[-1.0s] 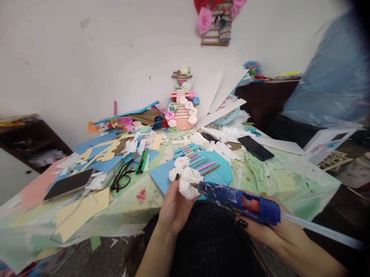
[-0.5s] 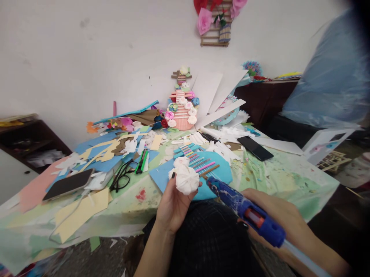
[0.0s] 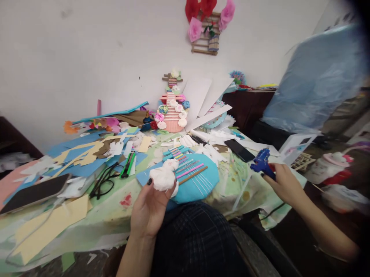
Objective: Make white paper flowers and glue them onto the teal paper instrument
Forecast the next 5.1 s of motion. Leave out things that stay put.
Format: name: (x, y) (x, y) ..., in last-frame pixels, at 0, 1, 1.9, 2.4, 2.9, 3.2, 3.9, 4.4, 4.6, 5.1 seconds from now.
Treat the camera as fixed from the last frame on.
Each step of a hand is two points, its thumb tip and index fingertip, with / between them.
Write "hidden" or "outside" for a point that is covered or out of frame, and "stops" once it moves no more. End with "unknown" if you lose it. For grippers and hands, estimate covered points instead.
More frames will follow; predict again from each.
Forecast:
blue hot glue gun: (263, 162) (267, 169) stops
white paper flower: (162, 178) (200, 207) (209, 174) (205, 166) (207, 165) (207, 164) (201, 163) (187, 169) (183, 170) (179, 171)
blue paper sheet: (145, 179) (145, 179) (145, 179) (155, 183) (154, 180) (152, 178) (156, 190) stops
left hand: (152, 178)/(156, 170) (200, 222)/(195, 184) (146, 179)/(137, 176) (144, 181)/(140, 179) (160, 182)/(153, 172) (160, 185)/(151, 172) (151, 177)/(143, 169) (151, 181)/(136, 178) (151, 180)/(140, 176) (155, 181)/(147, 174)
right hand: (263, 174)/(265, 167) (221, 179)/(199, 196) (209, 180)/(212, 163) (204, 178)/(219, 157) (205, 176)/(223, 153) (207, 175)/(221, 153) (204, 173)/(207, 151) (187, 173)/(191, 163) (183, 175)/(185, 165) (179, 175)/(182, 168)

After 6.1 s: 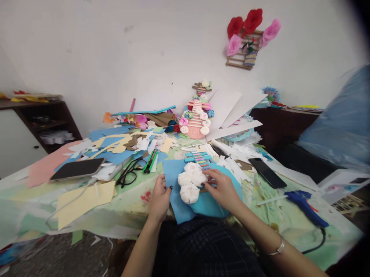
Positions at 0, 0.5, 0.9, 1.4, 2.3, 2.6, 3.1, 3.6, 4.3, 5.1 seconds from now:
white paper flower: (198, 178) (196, 178) (198, 177) (201, 178) (198, 175) (200, 178) (196, 174) (200, 165) (203, 161) (189, 175)
teal paper instrument: (207, 186) (207, 186) (207, 186) (207, 186) (207, 186) (207, 183) (206, 181) (215, 174) (221, 173) (217, 183)
left hand: (176, 185)/(171, 175) (175, 184)/(170, 175) (192, 181)/(192, 171) (203, 182)/(202, 177) (203, 178)/(205, 176) (199, 175)/(202, 173) (195, 177)/(198, 171) (197, 167)/(201, 161) (198, 168)/(204, 156) (191, 176)/(179, 159)
right hand: (205, 182)/(200, 175) (202, 181)/(200, 175) (202, 182)/(201, 175) (214, 183)/(207, 173) (225, 200)/(221, 196) (237, 190)/(243, 184) (228, 191)/(226, 184) (247, 186)/(243, 172) (253, 193)/(251, 175) (229, 251)/(245, 226)

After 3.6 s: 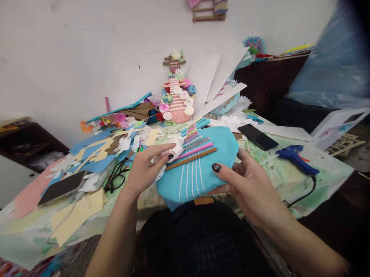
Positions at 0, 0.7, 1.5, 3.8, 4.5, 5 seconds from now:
white paper flower: (175, 152) (170, 147) (164, 165) (157, 173) (158, 171) (164, 141)
teal paper instrument: (194, 156) (197, 154) (197, 164) (198, 182) (198, 181) (193, 132)
left hand: (171, 154)/(175, 146) (166, 157)/(170, 142) (161, 167)/(153, 151) (165, 179)/(146, 157) (165, 178)/(148, 159) (141, 148)/(128, 130)
right hand: (214, 163)/(216, 146) (218, 170)/(220, 149) (204, 233)/(217, 205) unknown

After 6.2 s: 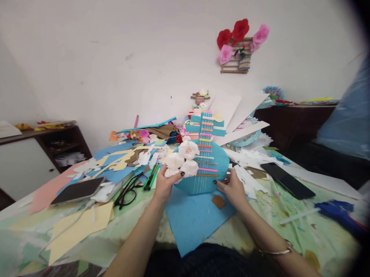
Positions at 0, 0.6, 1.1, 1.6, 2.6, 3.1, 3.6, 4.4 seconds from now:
white paper flower: (190, 168) (192, 168) (192, 169) (193, 169) (192, 183) (191, 190) (188, 193) (190, 194)
teal paper instrument: (204, 162) (204, 161) (207, 159) (206, 161) (204, 181) (204, 190) (201, 194) (201, 194)
right hand: (216, 180)/(222, 172) (211, 167)/(209, 160) (198, 167)/(196, 164) (225, 157)/(229, 148) (218, 165)/(219, 159) (221, 167)/(220, 165) (210, 180)/(208, 182) (207, 184)/(206, 187)

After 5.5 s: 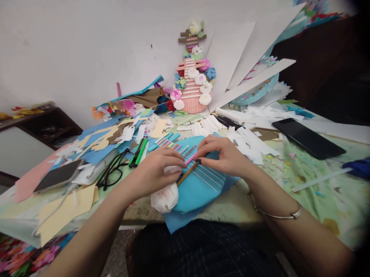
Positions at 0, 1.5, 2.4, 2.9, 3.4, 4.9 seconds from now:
blue hot glue gun: (358, 169) (358, 169) (277, 170) (219, 170) (207, 169) (208, 169)
left hand: (183, 171)/(190, 171) (180, 175)/(183, 166) (174, 168)/(176, 162) stops
right hand: (198, 160)/(195, 163) outside unknown

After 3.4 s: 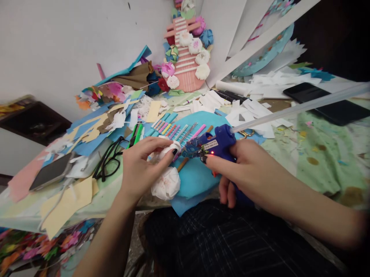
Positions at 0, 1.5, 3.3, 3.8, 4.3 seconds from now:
blue hot glue gun: (215, 145) (217, 145) outside outside outside
white paper flower: (168, 153) (171, 153) (172, 145) (172, 145) (183, 141)
teal paper instrument: (190, 152) (190, 152) (190, 152) (190, 152) (197, 147)
left hand: (173, 152)/(174, 144) (174, 153)/(175, 146) (144, 159)/(144, 151) (153, 156)/(154, 149) (163, 150)/(162, 140)
right hand: (204, 161)/(213, 178) (206, 159)/(212, 180) outside (298, 129)/(285, 119) (180, 147)/(174, 146)

